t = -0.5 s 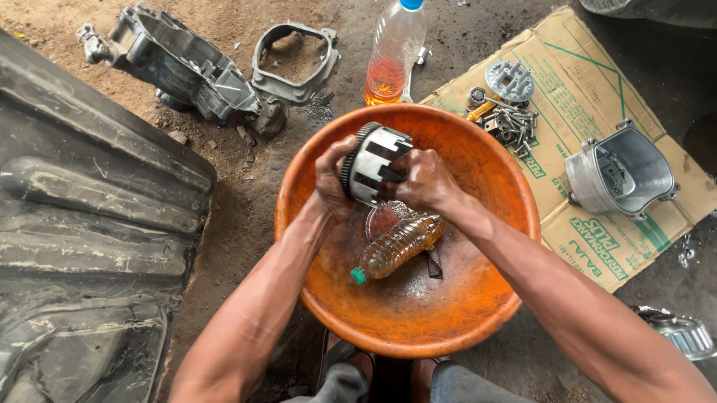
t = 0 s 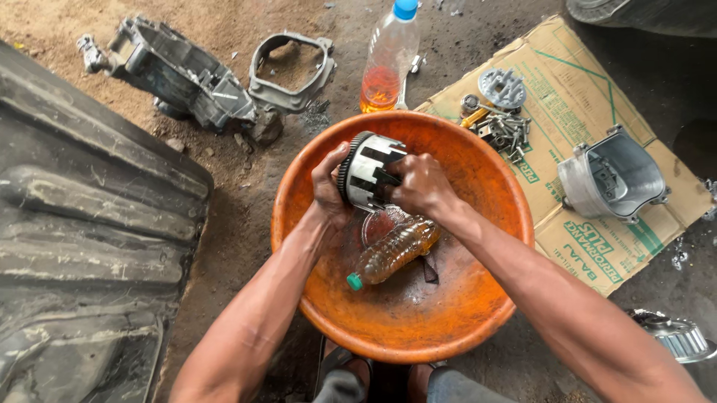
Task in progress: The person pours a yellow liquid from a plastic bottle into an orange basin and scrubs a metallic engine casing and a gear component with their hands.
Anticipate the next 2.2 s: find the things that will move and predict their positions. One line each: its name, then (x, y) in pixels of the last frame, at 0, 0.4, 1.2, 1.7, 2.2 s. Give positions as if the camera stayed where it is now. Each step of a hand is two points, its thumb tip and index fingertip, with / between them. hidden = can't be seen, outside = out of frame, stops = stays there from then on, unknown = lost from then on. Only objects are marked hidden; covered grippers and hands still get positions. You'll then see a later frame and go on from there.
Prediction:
metal clutch basket with gear ring: (371, 170) (361, 168) (369, 172) (361, 172) (360, 180)
dark scrubbing pad: (388, 178) (399, 189) (380, 187) (412, 181) (386, 185)
left hand: (341, 142)/(372, 143) (328, 134)/(362, 142) (345, 143)/(370, 148) (328, 138)/(370, 142) (348, 143)/(384, 150)
right hand: (394, 185)/(394, 166) (411, 187)/(413, 180) (377, 199)/(377, 182) (415, 178)/(422, 168) (384, 199)/(385, 184)

